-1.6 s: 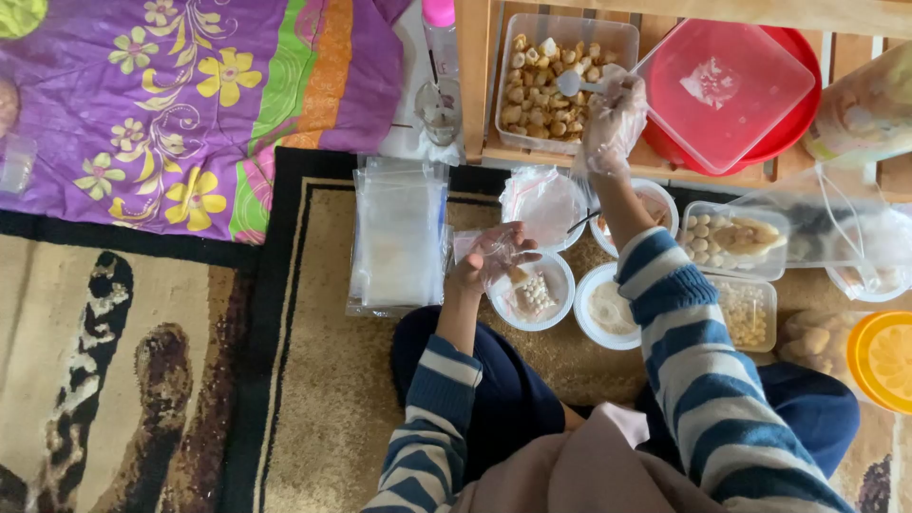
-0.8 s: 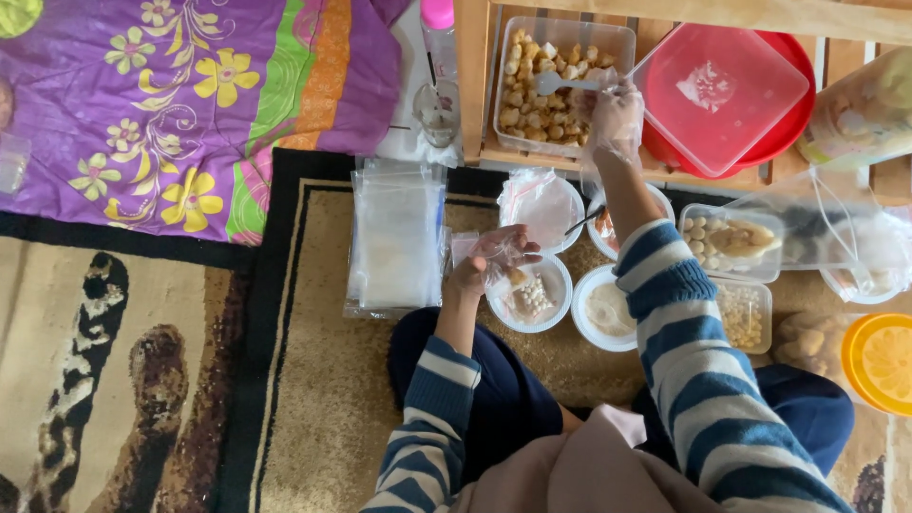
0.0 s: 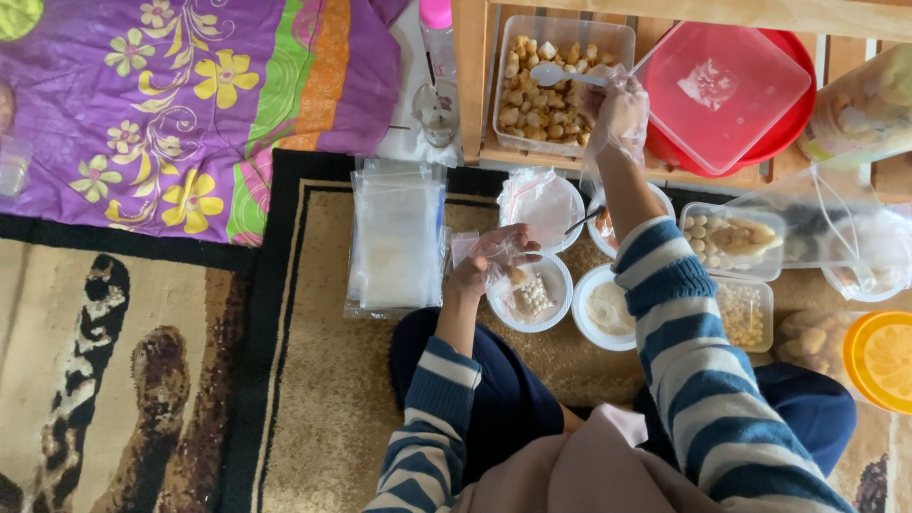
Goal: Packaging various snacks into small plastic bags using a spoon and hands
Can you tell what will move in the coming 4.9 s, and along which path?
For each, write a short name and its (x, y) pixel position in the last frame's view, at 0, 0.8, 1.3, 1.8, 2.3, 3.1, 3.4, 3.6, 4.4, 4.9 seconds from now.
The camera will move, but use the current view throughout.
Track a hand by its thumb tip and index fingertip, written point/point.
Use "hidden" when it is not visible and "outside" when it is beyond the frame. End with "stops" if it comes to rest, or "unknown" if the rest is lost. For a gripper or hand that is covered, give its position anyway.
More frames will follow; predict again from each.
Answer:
pale blue plastic spoon: (567, 76) (561, 86) (556, 86) (550, 144) (539, 204) (514, 243) (515, 247) (512, 251) (572, 82) (575, 75)
small clear snack bag: (506, 265) (509, 265) (507, 263) (508, 259) (515, 272) (512, 283) (515, 283) (515, 286) (509, 263) (506, 263)
left hand: (475, 262)/(528, 228) (477, 262)/(532, 227) (470, 255)/(530, 218) (469, 246)/(527, 211) (483, 260)/(539, 223) (484, 250)/(530, 234) (483, 267)/(526, 237) (490, 262)/(533, 231) (486, 249)/(534, 206) (484, 249)/(531, 204)
right hand: (616, 86)/(606, 67) (602, 84)/(591, 74) (606, 85)/(594, 76) (602, 115)/(590, 118) (595, 189)/(563, 166) (514, 223)/(509, 216) (514, 215)/(514, 208) (511, 219)/(509, 219) (606, 88)/(593, 76) (624, 87)/(622, 70)

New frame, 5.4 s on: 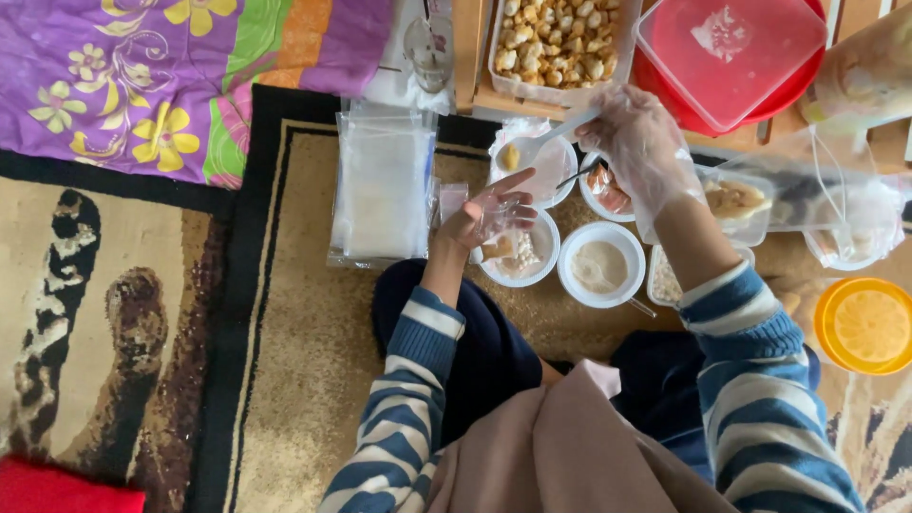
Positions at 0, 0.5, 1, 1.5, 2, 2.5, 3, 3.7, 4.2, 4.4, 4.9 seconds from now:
pale blue plastic spoon: (546, 137) (528, 181) (522, 177) (764, 155) (738, 130) (660, 85) (648, 78) (631, 79) (626, 77) (626, 73) (633, 74)
large square translucent lid: (731, 47) (731, 47) (731, 47) (734, 40) (708, 1) (571, 26) (571, 23) stops
right hand: (607, 92)/(597, 97) (560, 147)/(553, 154) (550, 135)/(548, 148) (690, 111)/(704, 67) (683, 66)/(680, 58) (567, 99)/(551, 81) (549, 107)/(551, 83) (588, 70)/(573, 70) (583, 48)/(588, 61) (579, 49)/(578, 60) (556, 104)/(562, 66)

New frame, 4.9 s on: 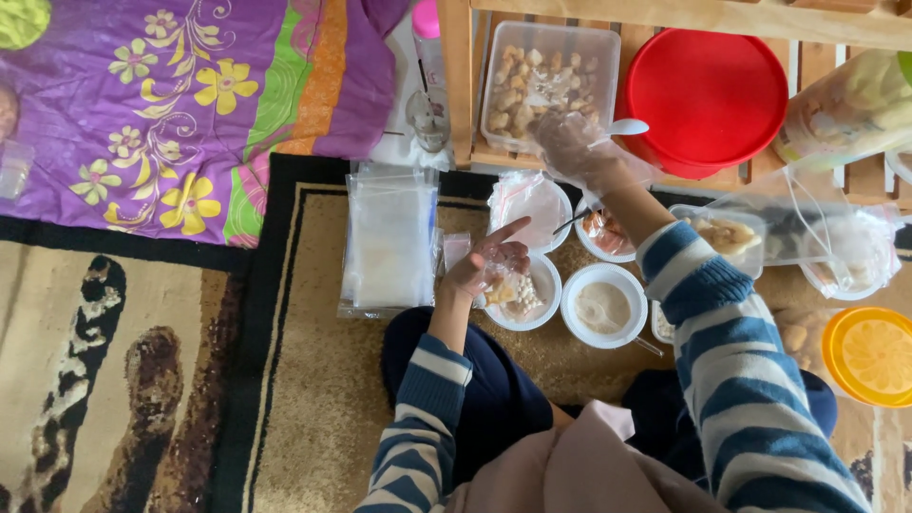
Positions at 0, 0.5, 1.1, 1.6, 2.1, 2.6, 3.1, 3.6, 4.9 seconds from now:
pale blue plastic spoon: (614, 130) (558, 87) (561, 153) (561, 153) (561, 153) (561, 153) (561, 153) (561, 153) hidden
small clear snack bag: (500, 282) (500, 285) (515, 290) (587, 358) (610, 399) (635, 406) (656, 421) (652, 407) (655, 418)
large square translucent lid: (549, 87) (539, 122) stops
left hand: (464, 258)/(527, 221) (474, 258)/(530, 223) (473, 262)/(488, 210) (571, 329)/(569, 317) (595, 368)/(592, 354) (614, 392)/(613, 387) (647, 416)/(645, 415) (631, 404)/(628, 399) (639, 409)/(636, 403)
right hand: (547, 159)/(549, 125) (512, 159)/(514, 101) (540, 275)/(540, 242) (602, 355)/(603, 333) (620, 413)/(614, 374) (635, 415)/(650, 364) (657, 420)/(661, 396) (663, 397)/(670, 394) (669, 412)/(683, 407)

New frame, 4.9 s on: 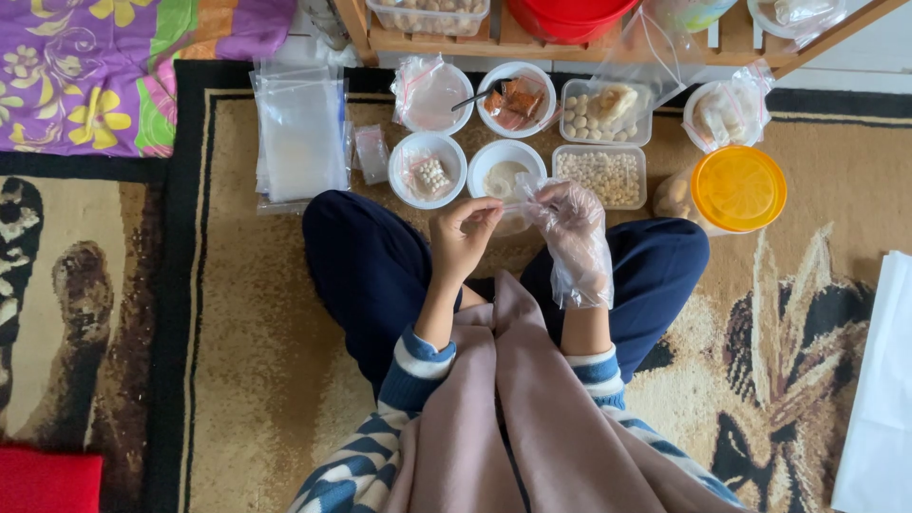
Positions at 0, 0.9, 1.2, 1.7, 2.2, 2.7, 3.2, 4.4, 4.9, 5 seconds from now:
small clear snack bag: (517, 215) (507, 218) (507, 218) (505, 218) (505, 219) (501, 220) (496, 216) (497, 223) (501, 206) (519, 199)
left hand: (504, 209)/(501, 204) (496, 206)/(495, 208) (500, 210)/(495, 209) (491, 210)/(490, 215) (484, 208)/(480, 214) (490, 211)/(490, 216) (480, 212)/(476, 213) (493, 223)/(486, 210) (498, 207)/(501, 190) (514, 204)/(518, 188)
right hand: (529, 206)/(539, 199) (508, 221)/(507, 214) (513, 213)/(508, 215) (522, 214)/(518, 215) (536, 207)/(536, 209) (502, 207)/(505, 206) (505, 206)/(514, 207) (491, 217)/(494, 215) (485, 220)/(486, 189) (508, 220)/(508, 194)

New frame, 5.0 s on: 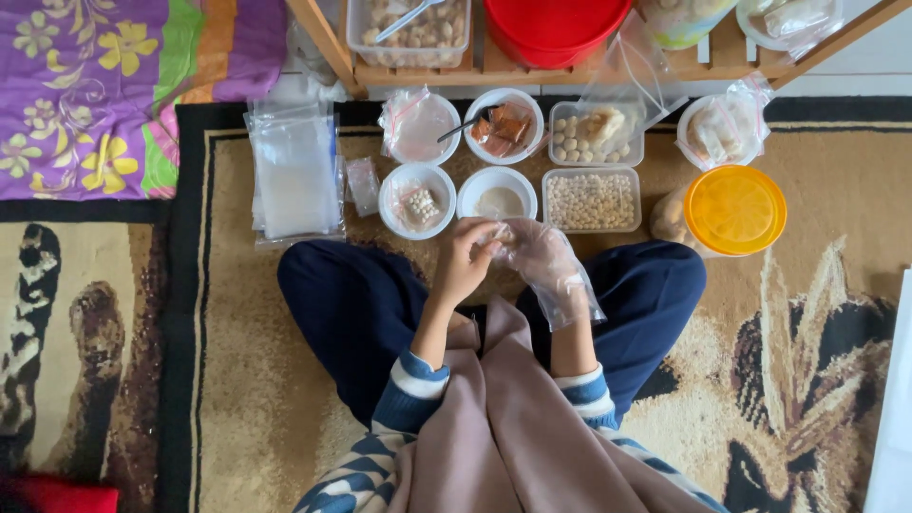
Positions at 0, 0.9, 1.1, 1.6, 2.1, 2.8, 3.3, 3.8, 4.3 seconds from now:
small clear snack bag: (503, 237) (635, 187) (629, 187) (642, 196) (667, 191) (549, 226) (547, 243) (545, 267) (528, 263)
long clear zip bag with snacks: (620, 95) (638, 76) (639, 74) (646, 72) (535, 125) (487, 214) (515, 258) (542, 266) (548, 268)
left hand: (498, 242)/(501, 227) (663, 132)/(616, 30) (669, 128)/(618, 24) (673, 105)/(615, 21) (582, 164)/(578, 145) (544, 247)/(534, 240) (582, 294)/(610, 317) (480, 269)/(472, 189) (498, 269)/(484, 207)
right hand: (493, 257)/(493, 231) (629, 192)/(645, 181) (623, 193)/(637, 181) (638, 201)/(649, 190) (650, 205)/(698, 174) (547, 235)/(545, 220) (536, 264)/(515, 233) (546, 292)/(518, 268) (552, 279)/(546, 270)

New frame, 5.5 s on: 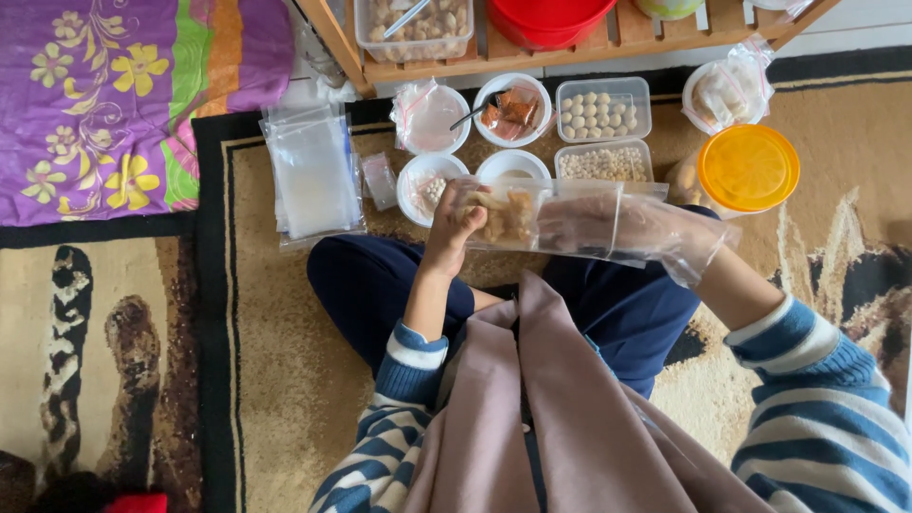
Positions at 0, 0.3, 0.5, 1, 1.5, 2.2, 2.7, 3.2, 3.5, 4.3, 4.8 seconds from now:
long clear zip bag with snacks: (549, 218) (411, 153) (369, 167) (406, 139) (413, 125) (418, 131) (413, 128) (416, 137) (419, 139) (420, 149) (427, 153)
small rectangular clear lid: (603, 108) (603, 108) (603, 108) (603, 108) (603, 108) (622, 100) (604, 71) outside stops
left hand: (480, 208)/(475, 179) (374, 182)/(389, 150) (340, 201)/(355, 207) (358, 179)/(377, 178) (406, 184)/(363, 157) (416, 193)/(362, 170) (405, 192)/(361, 172) (408, 202)/(367, 174) (408, 200)/(369, 174) (399, 208)/(391, 171) (399, 200)/(400, 168)
right hand: (565, 236)/(532, 225) (655, 88)/(618, 70) (654, 65)/(649, 63) (635, 124)/(644, 126) (650, 121)/(654, 122) (666, 105)/(661, 114) (647, 77)/(643, 70) (563, 41)/outside (658, 66)/(653, 55) (609, 114)/(604, 99) (617, 89)/(621, 90)

